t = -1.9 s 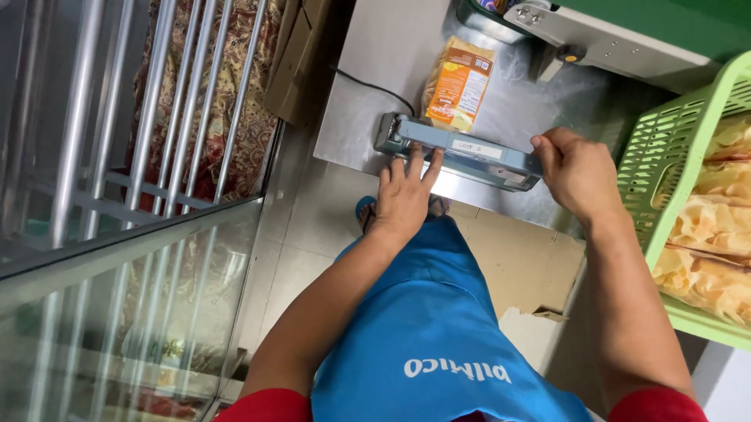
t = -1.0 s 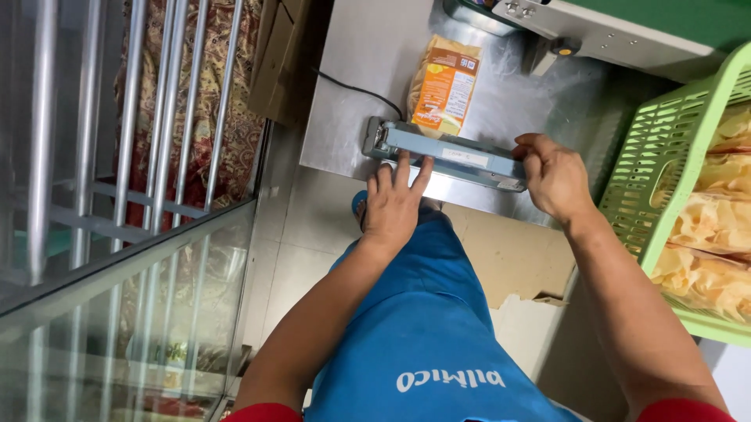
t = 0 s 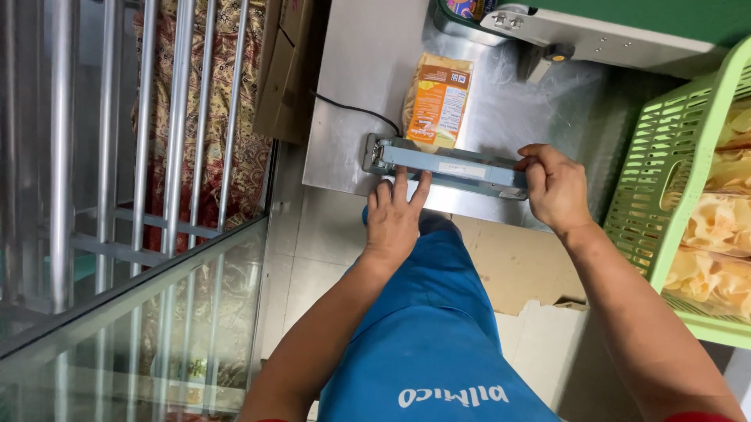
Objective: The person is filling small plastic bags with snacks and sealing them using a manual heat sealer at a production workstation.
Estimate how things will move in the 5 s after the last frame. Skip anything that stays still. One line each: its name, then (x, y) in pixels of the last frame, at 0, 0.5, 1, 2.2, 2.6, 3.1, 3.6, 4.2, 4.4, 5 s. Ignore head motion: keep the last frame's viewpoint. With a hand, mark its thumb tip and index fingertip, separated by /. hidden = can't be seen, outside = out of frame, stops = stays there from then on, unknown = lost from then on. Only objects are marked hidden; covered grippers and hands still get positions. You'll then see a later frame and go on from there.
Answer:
snack bag with orange label: (438, 102) (438, 102) (438, 102) (440, 102) (444, 101) (443, 102) (441, 103) (445, 101) (452, 100) (482, 61)
left hand: (408, 206)/(428, 174) (408, 206)/(428, 173) (413, 210)/(430, 175) (405, 185)/(409, 159) (467, 112)/(410, 66) (472, 119)/(421, 76) (471, 117)/(418, 78) (469, 115)/(411, 71) (470, 113)/(409, 60) (482, 55)/outside
right hand: (536, 165)/(519, 154) (540, 163)/(523, 154) (543, 165)/(532, 153) (448, 183)/(443, 171) (451, 175)/(449, 170) (450, 171)/(442, 162) (445, 170)/(443, 164) (411, 160)/(412, 153) (421, 160)/(423, 150) (456, 152)/(467, 138)

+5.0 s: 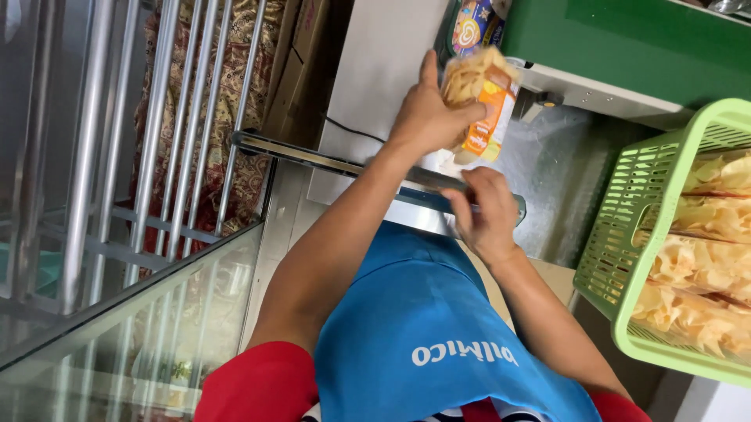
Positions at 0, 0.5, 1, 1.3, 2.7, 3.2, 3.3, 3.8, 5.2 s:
snack bag with orange label: (481, 105) (475, 63) (446, 51) (411, 30) hidden hidden hidden hidden hidden
snack bag with orange label: hidden hidden hidden hidden (707, 260) outside outside (679, 14) outside
left hand: (483, 108)/(427, 50) (461, 86)/(389, 21) (437, 81)/(350, 28) (396, 63)/(316, 19) (322, 62)/(312, 24) (676, 235)/(705, 152) (721, 214)/outside (687, 85)/outside (690, 71)/outside
right hand: (455, 187)/(466, 176) (472, 173)/(497, 140) (438, 172)/(463, 143) (455, 191)/(465, 177) (716, 232)/(725, 229) outside outside (648, 96)/(720, 12) (637, 65)/outside

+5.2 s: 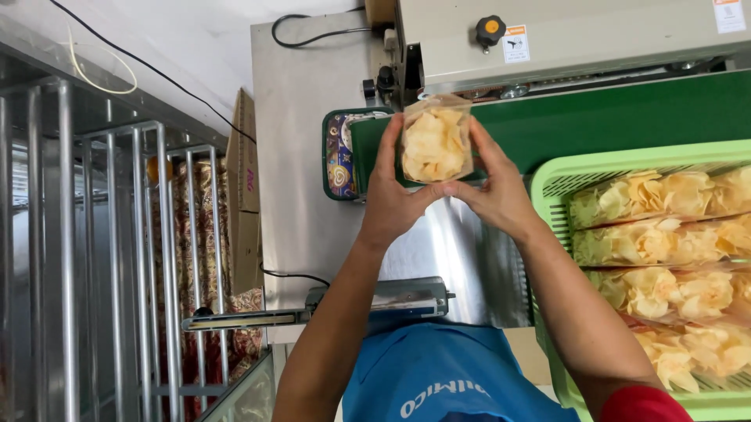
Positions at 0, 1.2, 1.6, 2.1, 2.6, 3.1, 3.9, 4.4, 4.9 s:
snack bag with orange label: (437, 143) (428, 141) (424, 140) (427, 159) (421, 167) (424, 174) (404, 171) (418, 166) (431, 167)
left hand: (459, 192)/(396, 117) (432, 165)/(413, 140) (423, 158)/(413, 145) (435, 186)/(425, 179) (414, 172)/(408, 166) (425, 182)/(415, 173) (369, 164)/(365, 160) (412, 173)/(401, 165) (434, 180)/(421, 168)
right hand: (438, 187)/(469, 116) (447, 162)/(447, 145) (444, 159)/(444, 145) (445, 186)/(443, 181) (443, 201)/(445, 167) (429, 177)/(433, 173) (420, 151)/(421, 136) (441, 148)/(433, 141) (439, 180)/(454, 123)

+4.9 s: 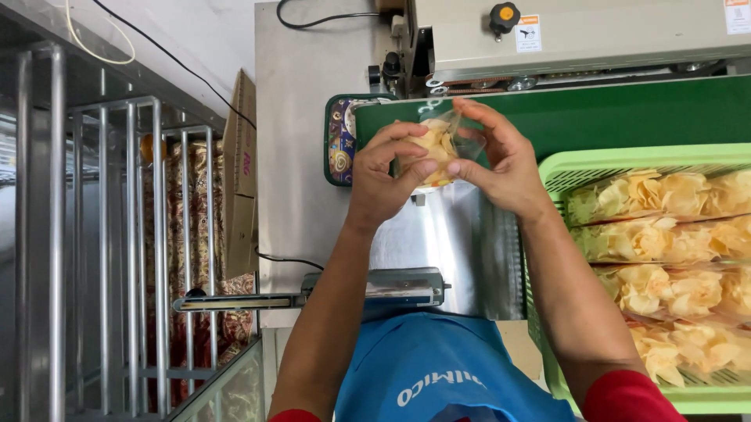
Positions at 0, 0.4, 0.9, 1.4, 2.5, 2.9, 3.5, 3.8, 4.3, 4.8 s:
snack bag with orange label: (437, 152) (422, 149) (435, 160) (438, 159) (444, 152) (442, 154) (450, 149) (448, 150) (447, 142) (447, 143)
left hand: (439, 165)/(427, 153) (430, 163)/(419, 154) (441, 167)/(426, 159) (447, 171)/(432, 162) (445, 142)/(432, 119) (433, 137)/(433, 99) (456, 155)/(432, 138) (441, 135)/(433, 129) (434, 129)/(437, 118) (434, 124)/(433, 117)
right hand: (444, 166)/(462, 108) (441, 170)/(442, 157) (454, 159)/(456, 149) (456, 163)/(459, 159) (463, 135)/(468, 121) (460, 139)/(465, 130) (463, 131)/(468, 124) (468, 133)/(469, 121) (463, 130)/(465, 118) (469, 126)/(470, 118)

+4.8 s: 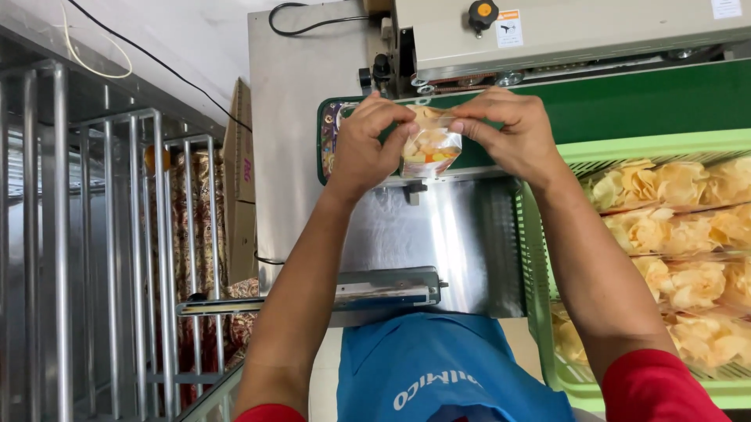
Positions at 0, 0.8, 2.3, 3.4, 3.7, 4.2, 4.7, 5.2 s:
snack bag with orange label: (431, 142) (439, 143) (443, 135) (442, 154) (443, 157) (444, 157) (438, 159) (442, 152)
left hand: (417, 124)/(416, 116) (441, 114)/(435, 93) (436, 121)/(433, 119) (441, 131)/(437, 114) (437, 122)/(430, 106) (436, 123)/(431, 115) (424, 122)/(424, 118) (432, 131)/(432, 116)
right hand: (452, 124)/(451, 116) (457, 115)/(459, 108) (458, 115)/(453, 105) (441, 130)/(440, 127) (446, 124)/(446, 120) (447, 122)/(446, 119) (438, 123)/(442, 123) (449, 124)/(447, 125)

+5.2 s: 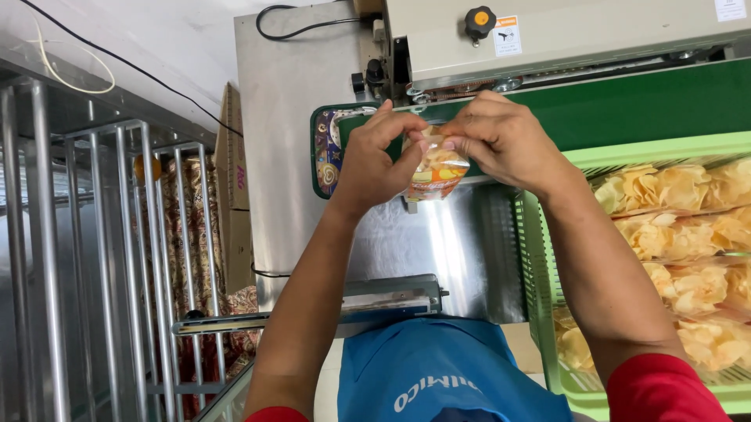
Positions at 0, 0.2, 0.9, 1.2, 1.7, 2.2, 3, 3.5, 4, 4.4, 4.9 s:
snack bag with orange label: (437, 165) (434, 166) (433, 166) (437, 185) (391, 267) (367, 256) (369, 266) (370, 264) (370, 262) (370, 260) (376, 250)
left hand: (426, 144)/(426, 128) (425, 142)/(427, 132) (418, 135)/(424, 133) (425, 170)/(427, 159) (380, 252)/(373, 249) (363, 293)/(365, 294) (363, 331)/(366, 317) (369, 335)/(371, 316) (374, 334)/(376, 313) (375, 335)/(376, 313) (381, 333)/(380, 311)
right hand: (444, 137)/(442, 137) (439, 139)/(437, 139) (456, 134)/(451, 132) (458, 172)/(453, 170) (401, 249)/(400, 251) (391, 294)/(389, 297) (384, 315)/(384, 313) (385, 314)/(385, 313) (385, 313)/(385, 310) (390, 317)/(383, 311) (263, 332)/(254, 322)

